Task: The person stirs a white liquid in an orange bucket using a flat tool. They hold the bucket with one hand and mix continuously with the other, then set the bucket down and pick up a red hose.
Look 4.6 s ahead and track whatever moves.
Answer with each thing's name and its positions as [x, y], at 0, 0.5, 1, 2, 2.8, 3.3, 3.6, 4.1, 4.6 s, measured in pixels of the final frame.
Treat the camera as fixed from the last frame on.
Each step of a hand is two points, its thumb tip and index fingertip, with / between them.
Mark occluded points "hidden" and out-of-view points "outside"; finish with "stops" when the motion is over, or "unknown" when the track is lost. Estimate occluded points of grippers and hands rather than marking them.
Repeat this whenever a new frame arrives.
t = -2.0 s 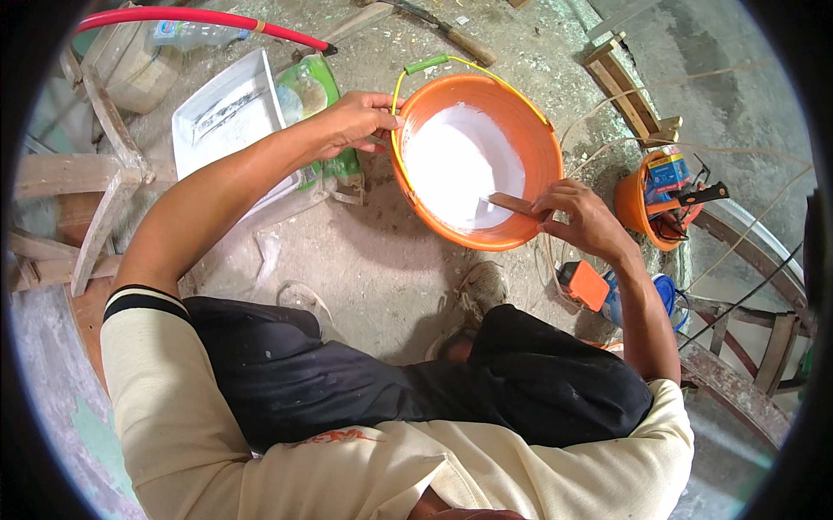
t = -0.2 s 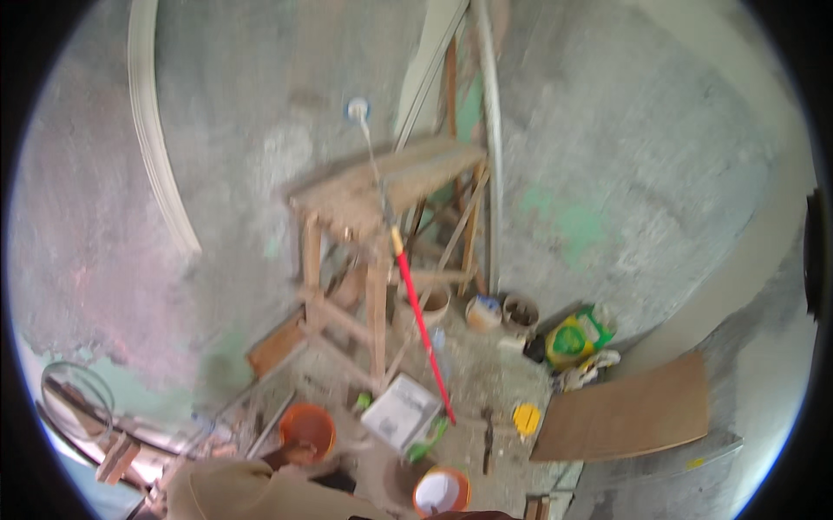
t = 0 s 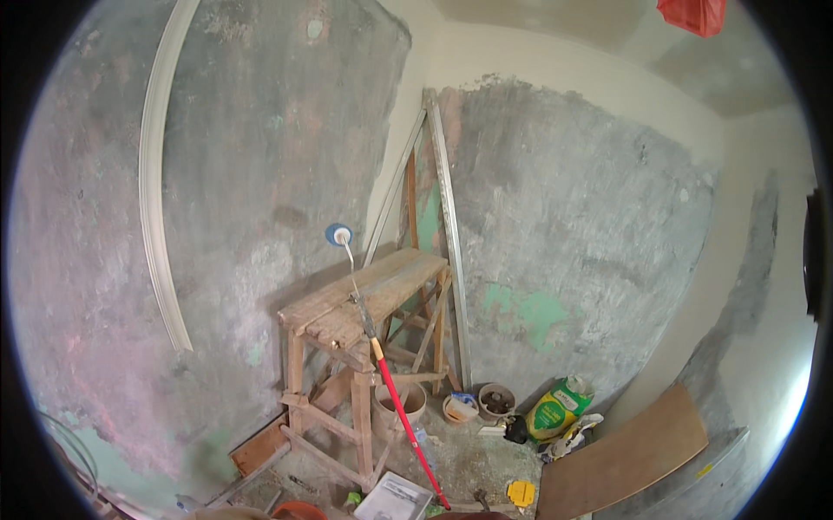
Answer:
left hand: [306, 490]/[306, 492] [304, 463]/[306, 464] [325, 439]/[328, 439] [357, 436]/[363, 437] [353, 442]/[359, 444] [349, 442]/[356, 444] [349, 442]/[355, 446] [346, 454]/[353, 458] outside
right hand: [417, 445]/[424, 435] [420, 419]/[427, 409] [434, 418]/[442, 409] [471, 440]/[478, 435] [478, 474]/[483, 472] [475, 484]/[480, 481] [474, 487]/[479, 486] [467, 498]/[471, 497] outside

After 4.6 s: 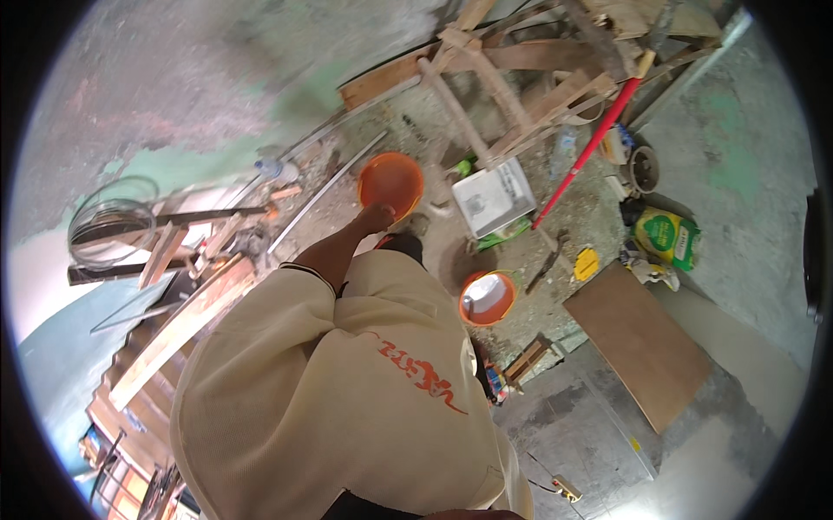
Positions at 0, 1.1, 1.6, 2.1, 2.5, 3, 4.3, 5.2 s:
orange bucket of murky water: [391, 186] [369, 175] [384, 184] [434, 202] [524, 249] [566, 310] [529, 336] [523, 338]
left hand: [388, 221]/[388, 216] [349, 201]/[353, 210] [366, 160]/[368, 170] [452, 185]/[444, 190] [569, 262]/[559, 264] [593, 339]/[589, 334] [521, 379]/[518, 373] [562, 110]/[555, 104]
right hand: [473, 335]/[474, 332] [403, 333]/[404, 334] [405, 326]/[404, 326] [429, 316]/[431, 314] [418, 318]/[419, 314] [444, 334]/[444, 328] [454, 338]/[452, 332] [443, 332]/[440, 328]

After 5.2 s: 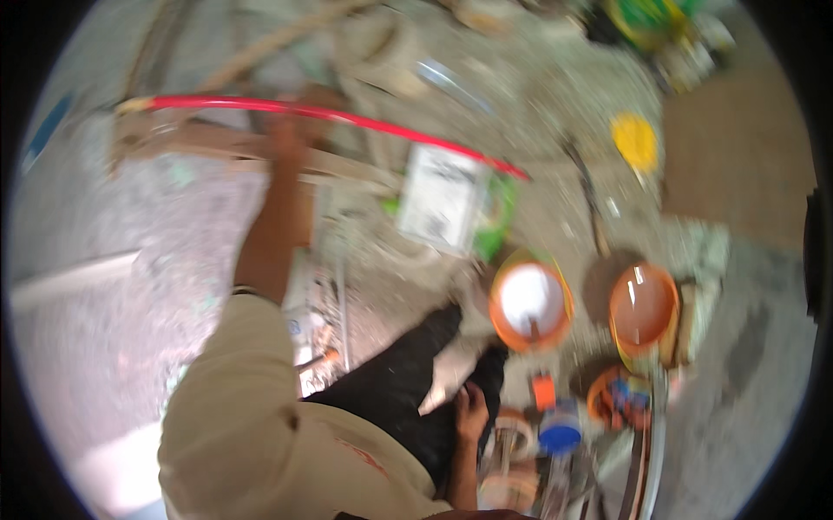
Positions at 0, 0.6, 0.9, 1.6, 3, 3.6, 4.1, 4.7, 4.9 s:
hooked machete with wooden handle: [588, 195] [588, 195] [588, 195] [588, 195] [546, 177] [615, 138] [644, 164] [649, 212] [631, 227]
thin wooden slat: [568, 166] [568, 166] [568, 166] [568, 166] [568, 166] [616, 115] [625, 148] [638, 158] [637, 171]
yellow plastic lid: [634, 140] [634, 140] [634, 140] [634, 140] [634, 140] [647, 136] [675, 153] stops
left hand: [295, 111]/[293, 113] [243, 100]/[240, 99] [314, 204]/[322, 204] [408, 373]/[400, 343] [444, 368]/[428, 348] stops
right hand: [462, 396]/[466, 390] [469, 375]/[476, 371] [463, 378]/[473, 375] [526, 330]/[525, 326] [570, 195]/[576, 188] [610, 156]/[619, 155] [646, 188]/[657, 186] [645, 234]/[651, 243] [620, 261]/[633, 256]

